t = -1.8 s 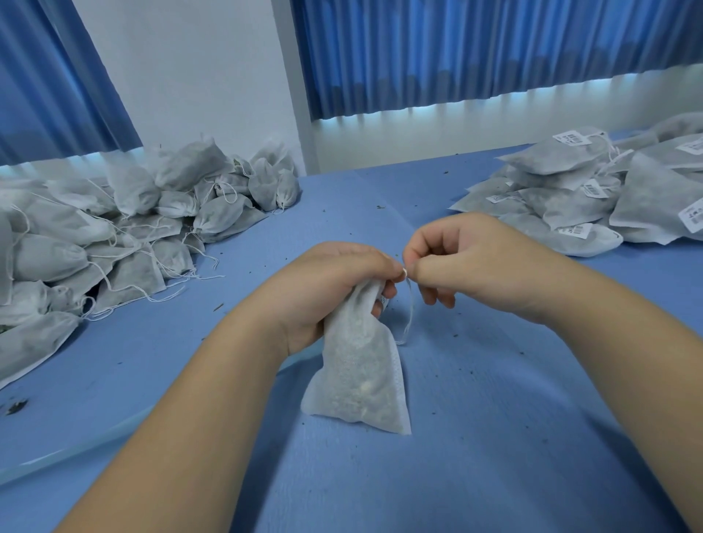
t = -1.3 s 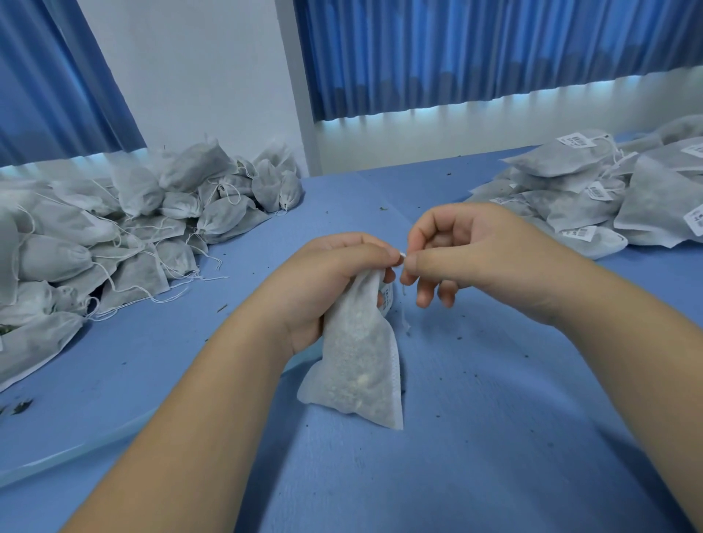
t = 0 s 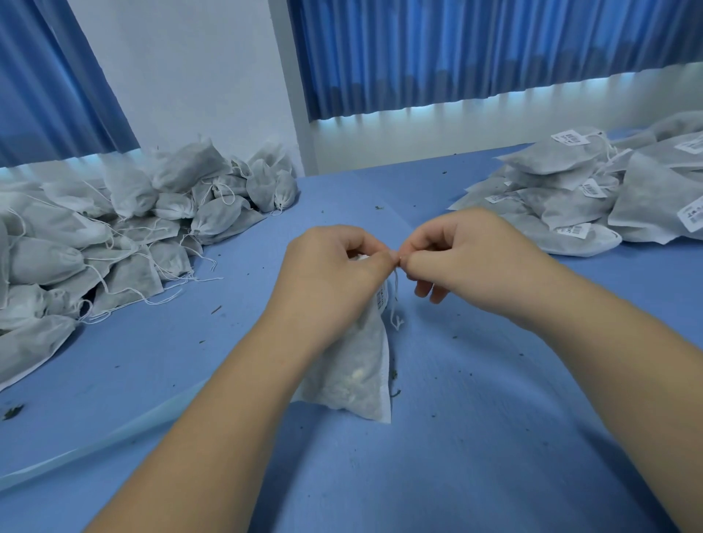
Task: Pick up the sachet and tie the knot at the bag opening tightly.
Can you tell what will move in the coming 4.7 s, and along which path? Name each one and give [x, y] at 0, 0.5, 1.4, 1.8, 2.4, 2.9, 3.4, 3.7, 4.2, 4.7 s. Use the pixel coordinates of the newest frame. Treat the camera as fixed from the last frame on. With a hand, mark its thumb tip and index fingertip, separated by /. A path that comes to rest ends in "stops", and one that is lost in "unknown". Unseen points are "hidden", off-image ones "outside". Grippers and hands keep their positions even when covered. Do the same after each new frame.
white drawstring sachet: [351, 368] [360, 361] [360, 362] [368, 355] [366, 350] [366, 358] [356, 352] [360, 358] [339, 354] [339, 366]
left hand: [396, 249]/[392, 267] [392, 255]/[392, 270] [392, 256]/[393, 277] [390, 255]/[389, 273] [396, 243]/[395, 264] [393, 251]/[396, 274] [391, 246]/[396, 262] [399, 249]/[402, 267] [398, 233]/[403, 260] [402, 263]/[406, 276]
right hand: [402, 262]/[398, 274] [398, 256]/[398, 268] [396, 262]/[400, 275] [399, 252]/[400, 259] [391, 254]/[396, 263] [393, 260]/[398, 272] [420, 224]/[436, 231] [408, 214]/[437, 220] [417, 270]/[424, 273] [410, 255]/[415, 267]

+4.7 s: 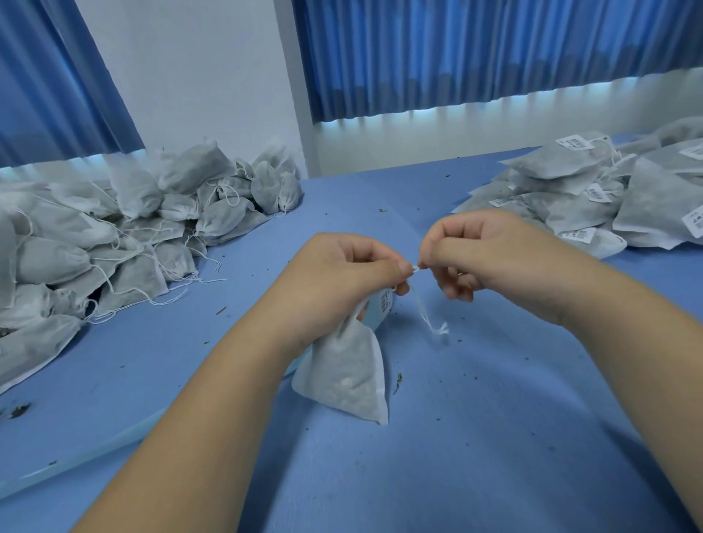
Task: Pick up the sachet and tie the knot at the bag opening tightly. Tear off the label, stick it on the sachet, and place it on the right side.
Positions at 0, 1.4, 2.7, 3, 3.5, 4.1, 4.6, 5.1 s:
white drawstring sachet: [345, 368] [353, 350] [354, 353] [351, 352] [399, 323] [386, 280] [380, 270] [327, 251]
left hand: [408, 267]/[412, 279] [397, 249]/[401, 265] [399, 261]/[400, 279] [406, 256]/[405, 272] [431, 300]/[409, 315] [380, 234]/[372, 258] [395, 234]/[405, 255] [324, 236]/[329, 242]
right hand: [416, 259]/[421, 270] [426, 253]/[459, 254] [430, 264]/[447, 257] [423, 236]/[435, 240] [486, 184]/[497, 190] [403, 257]/[403, 257] [406, 254]/[379, 256] [413, 257]/[397, 246]

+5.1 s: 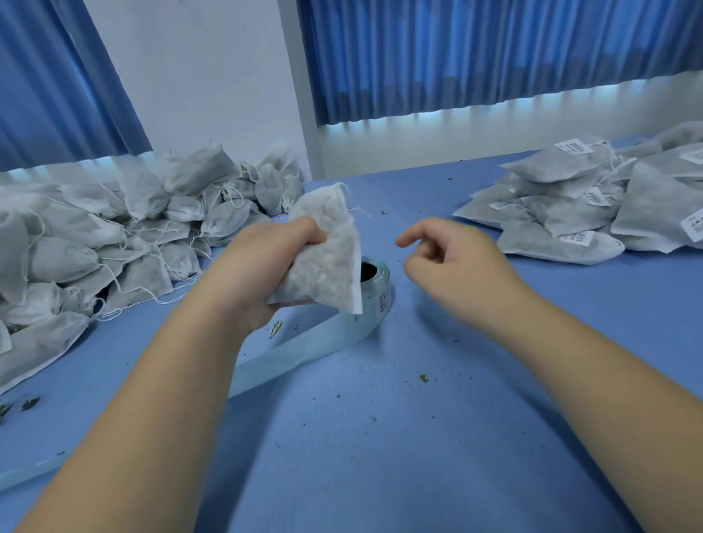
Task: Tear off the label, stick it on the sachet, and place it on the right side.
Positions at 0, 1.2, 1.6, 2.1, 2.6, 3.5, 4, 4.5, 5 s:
white drawstring sachet: [326, 253] [335, 295] [343, 295] [343, 309] [337, 317] [334, 344] [331, 347] [317, 352] [314, 352]
white barcode label: hidden hidden hidden hidden hidden hidden [366, 306] [382, 312] [395, 320]
left hand: [323, 237]/[327, 243] [340, 270]/[339, 290] [343, 261]/[345, 284] [355, 231]/[367, 279] [362, 289]/[351, 300] [335, 294]/[330, 313] [330, 297]/[320, 315] [318, 299]/[306, 320] [312, 301]/[299, 323]
right hand: [411, 259]/[395, 248] [379, 250]/[375, 253] [354, 285]/[349, 279] [367, 298]/[364, 289] [359, 328]/[349, 336] [373, 314]/[356, 302] [377, 315]/[374, 319] [399, 313]/[384, 294] [406, 322]/[387, 306]

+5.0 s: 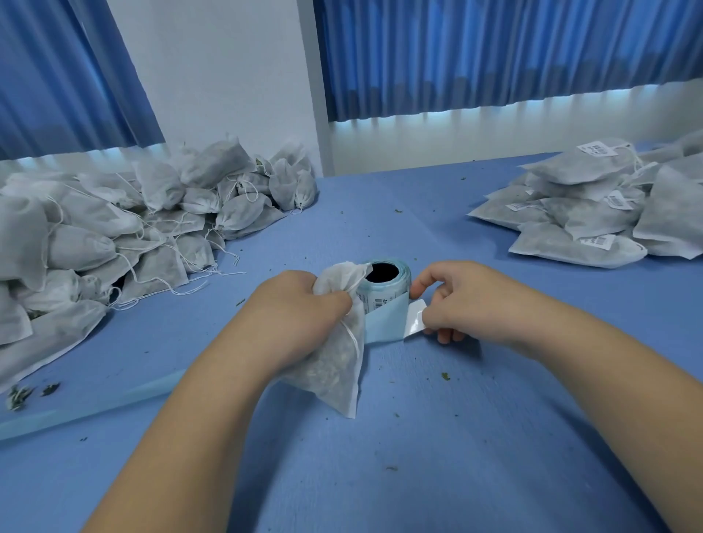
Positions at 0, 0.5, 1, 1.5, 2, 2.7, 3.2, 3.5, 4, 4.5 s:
white drawstring sachet: [335, 346] [334, 302] [399, 360] [392, 346] [384, 342] [387, 312] [408, 326] [428, 296] [630, 203] outside
white barcode label: [415, 318] [426, 264] [397, 220] [408, 251] [401, 280] [392, 262] [421, 273] [419, 244] [638, 166] hidden
left hand: [334, 296]/[321, 317] [344, 255]/[331, 278] [419, 316]/[414, 318] [400, 296]/[426, 286] [387, 287]/[407, 294] [384, 267]/[400, 277] [423, 260]/[404, 285] [409, 222]/[414, 257] [620, 204]/[631, 209] [568, 162]/[580, 164]
right hand: [426, 320]/[408, 303] [433, 284]/[412, 266] [404, 249]/[395, 232] [428, 246]/[401, 243] [420, 270]/[395, 277] [397, 248]/[409, 242] [404, 238]/[401, 280] [420, 203]/[397, 252] [603, 228]/[585, 220] [635, 158]/[636, 155]

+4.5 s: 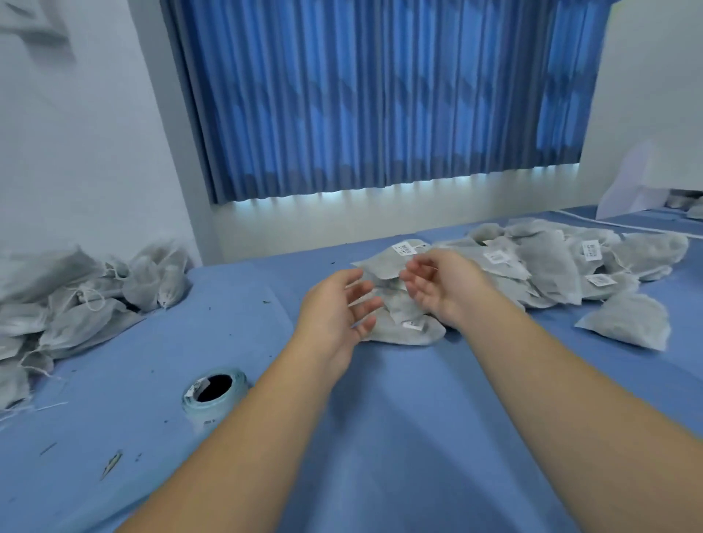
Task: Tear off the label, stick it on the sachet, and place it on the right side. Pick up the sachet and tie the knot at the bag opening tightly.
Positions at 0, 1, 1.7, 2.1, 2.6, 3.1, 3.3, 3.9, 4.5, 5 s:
white drawstring sachet: [77, 324] [77, 324] [87, 324] [85, 323] [93, 332] [88, 344] [75, 342] [92, 349] [78, 496] [110, 529]
left hand: [358, 274]/[366, 275] [49, 377]/[50, 361] [46, 366]/[51, 354] [76, 321]/[75, 326] [92, 334]/[101, 335] [90, 345]/[99, 348] [80, 339]/[85, 343] [115, 331]/[107, 346] [156, 367]/[186, 371] [174, 432]/[192, 442]
right hand: [415, 262]/[412, 261] [147, 388]/[150, 393] [146, 389]/[155, 393] [145, 388]/[154, 392] [152, 298]/[151, 337] [88, 371]/[121, 373] [98, 357]/[116, 375] [139, 344]/[152, 371] [249, 342]/[278, 354] [290, 326]/[306, 345]

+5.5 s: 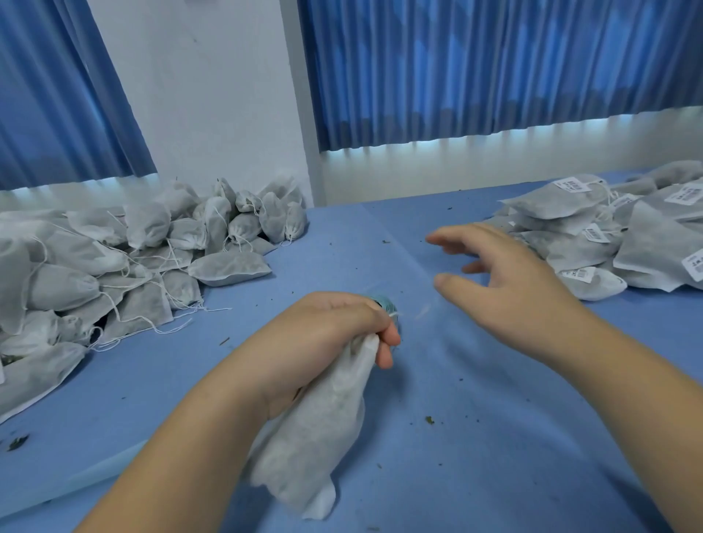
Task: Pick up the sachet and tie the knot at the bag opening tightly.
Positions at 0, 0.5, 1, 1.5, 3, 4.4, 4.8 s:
white drawstring sachet: [316, 426] [313, 428] [329, 405] [327, 437] [328, 436] [347, 427] [344, 423]
left hand: [397, 320]/[400, 349] [393, 319]/[398, 354] [380, 288]/[402, 296] [403, 324]/[409, 355] [419, 339]/[411, 344] [398, 303]/[400, 325] [389, 299]/[393, 322]
right hand: [432, 276]/[419, 242] [391, 321]/[397, 343] [383, 316]/[396, 340] [396, 313]/[404, 334] [424, 348]/[414, 357] [406, 313]/[392, 320] [395, 310]/[398, 334]

